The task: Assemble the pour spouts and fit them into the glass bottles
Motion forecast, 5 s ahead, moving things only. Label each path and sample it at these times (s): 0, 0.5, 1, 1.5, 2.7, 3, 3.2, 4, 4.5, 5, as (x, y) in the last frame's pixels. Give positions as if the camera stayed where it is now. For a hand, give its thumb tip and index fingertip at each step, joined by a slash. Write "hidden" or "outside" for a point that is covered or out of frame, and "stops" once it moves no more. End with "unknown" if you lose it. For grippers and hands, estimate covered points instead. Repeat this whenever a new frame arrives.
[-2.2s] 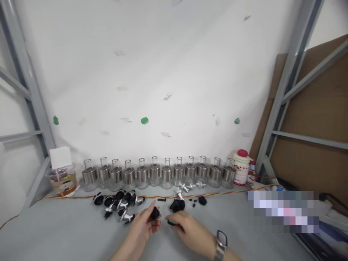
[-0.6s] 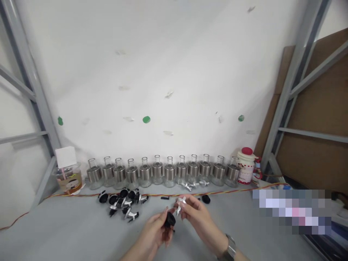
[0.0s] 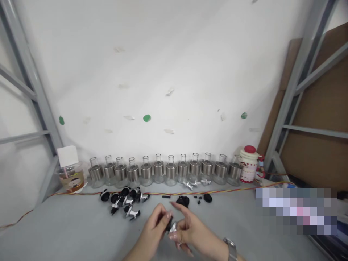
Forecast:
black rubber stopper: (170, 224) (169, 213) (169, 214) (169, 215) (168, 212) (168, 212) (168, 213) (173, 215) (168, 220) (170, 223)
silver metal pour spout: (173, 228) (174, 218) (172, 220) (171, 221) (171, 218) (172, 216) (172, 217) (175, 221) (173, 223) (174, 227)
left hand: (171, 212)/(168, 222) (173, 221)/(170, 198) (173, 221)/(173, 203) (173, 220)/(173, 206) (171, 219)/(171, 202) (172, 215)/(172, 205) (172, 215)/(173, 208) (169, 211)/(171, 206) (167, 213)/(167, 223) (169, 216)/(172, 222)
right hand: (170, 237)/(171, 203) (172, 227)/(172, 203) (175, 232)/(175, 201) (171, 234)/(174, 200) (172, 231)/(171, 204) (175, 221)/(170, 207) (175, 223)/(170, 208) (173, 230)/(178, 223) (177, 228)/(176, 232) (178, 227)/(179, 233)

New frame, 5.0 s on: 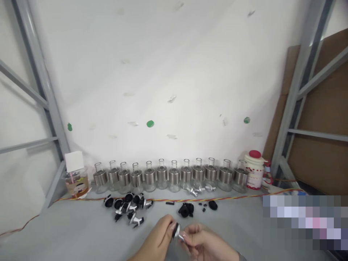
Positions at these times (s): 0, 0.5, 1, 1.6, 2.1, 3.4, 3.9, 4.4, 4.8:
black rubber stopper: (175, 231) (175, 218) (178, 224) (176, 224) (181, 217) hidden (162, 222) hidden hidden
silver metal pour spout: (179, 234) (177, 225) (178, 232) (177, 230) (180, 227) (162, 214) (163, 217) (172, 226) (176, 234)
small black spout tip: (204, 210) (204, 210) (204, 210) (204, 210) (204, 210) (204, 209) (200, 213) (194, 218) (187, 224)
left hand: (173, 223)/(177, 230) (179, 235)/(176, 209) (180, 247)/(182, 214) (179, 241)/(178, 215) (176, 236)/(178, 210) (171, 209)/(167, 205) (160, 199)/(169, 215) (181, 223)/(180, 225) (184, 236)/(181, 226)
right hand: (183, 234)/(184, 241) (179, 232)/(179, 232) (176, 240)/(180, 243) (177, 238)/(179, 238) (180, 230)/(186, 233) (208, 210)/(202, 207) (201, 210)/(199, 210) (198, 206)/(195, 209) (186, 216)/(185, 212)

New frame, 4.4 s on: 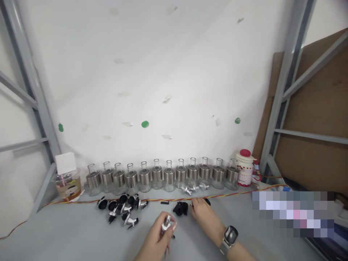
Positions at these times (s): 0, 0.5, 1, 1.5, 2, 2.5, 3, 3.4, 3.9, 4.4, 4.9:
silver metal pour spout: (166, 225) (171, 233) (173, 236) (152, 209) (157, 215) (163, 226) (166, 228) (168, 234) (167, 234) (166, 234) (153, 213)
black spout flap: (174, 236) (174, 236) (174, 236) (174, 236) (172, 220) (176, 214) (179, 209) (174, 221) (177, 224) (178, 236) (179, 245)
small black spout tip: (188, 216) (180, 223) (165, 210) (154, 200) (160, 208) (167, 223) (171, 220) hidden hidden hidden (155, 207)
left hand: (175, 222)/(174, 224) (177, 235)/(175, 226) (177, 240)/(173, 231) (158, 204)/(154, 207) (167, 212)/(163, 218) (174, 221)/(169, 231) (175, 224)/(172, 231) (181, 237)/(177, 231) (174, 220)/(176, 234) (171, 215)/(171, 228) (161, 206)/(160, 217)
right hand: (192, 205)/(190, 208) (180, 215)/(179, 211) (176, 224)/(178, 218) (171, 232)/(171, 226) (174, 218)/(178, 224) (176, 233)/(166, 219) (182, 204)/(182, 203) (181, 211)/(179, 215) (179, 219)/(178, 223) (170, 228)/(174, 225) (177, 228)/(179, 223)

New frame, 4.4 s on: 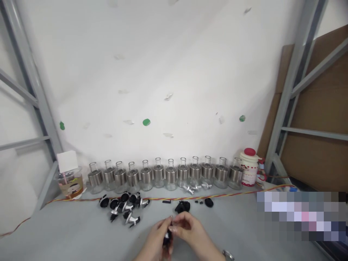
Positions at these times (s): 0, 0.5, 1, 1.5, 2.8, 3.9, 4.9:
silver metal pour spout: (168, 233) (155, 213) (154, 211) (168, 223) hidden hidden hidden
black spout flap: (180, 235) (181, 245) (177, 240) hidden (178, 230) (179, 229) (179, 224)
left hand: (173, 215)/(173, 228) (162, 205)/(162, 216) (161, 205)/(161, 214) (176, 218)/(174, 231) (178, 232)/(179, 237) (176, 227)/(183, 234) (175, 227)/(178, 230)
right hand: (172, 228)/(176, 224) (179, 228)/(181, 222) (183, 245)/(178, 238) (175, 226)/(182, 232) (181, 219)/(185, 230) (180, 217)/(177, 214) (183, 224)/(179, 226)

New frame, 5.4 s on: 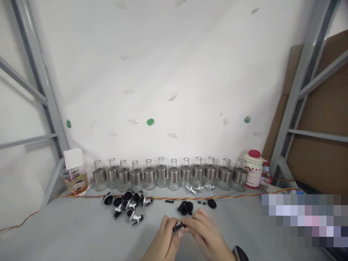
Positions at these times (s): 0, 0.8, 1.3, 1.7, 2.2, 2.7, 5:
silver metal pour spout: hidden (174, 238) (173, 242) (174, 241) (174, 243) hidden (184, 247)
black spout flap: (178, 227) (179, 228) (179, 229) (179, 230) (179, 230) (179, 227) (192, 233)
left hand: (180, 228)/(184, 228) (175, 241)/(176, 223) (177, 239)/(176, 223) (177, 241)/(178, 222) (174, 244)/(178, 223) (176, 219)/(182, 219) (188, 212)/(195, 230)
right hand: (188, 226)/(181, 222) (185, 230)/(177, 224) (185, 227)/(179, 228) (186, 227)/(180, 229) (187, 229)/(179, 227) (186, 226)/(179, 226) (200, 231)/(189, 223)

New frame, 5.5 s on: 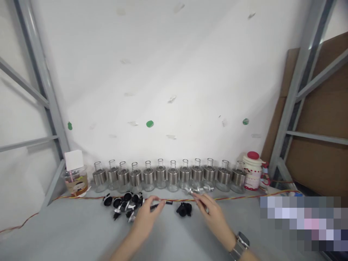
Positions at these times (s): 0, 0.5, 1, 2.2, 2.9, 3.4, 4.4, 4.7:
silver metal pour spout: (163, 228) (153, 216) (146, 207) stops
black rubber stopper: (188, 209) (189, 208) (171, 216) (175, 223) (177, 218) (179, 216) (180, 212) (181, 214)
silver metal pour spout: (208, 188) (208, 188) hidden (181, 228) (183, 221) stops
left hand: (163, 202)/(161, 201) (163, 206)/(165, 199) (174, 210)/(174, 210) (171, 213)/(176, 207) (178, 223)/(176, 199) (176, 233)/(178, 206) (181, 236)/(176, 210) (176, 230)/(179, 211)
right hand: (197, 201)/(192, 195) (194, 206)/(187, 205) (201, 198)/(195, 189) (184, 234)/(180, 227) (179, 231)/(180, 221) (179, 230)/(179, 227) (183, 223)/(177, 209) (183, 226)/(176, 209)

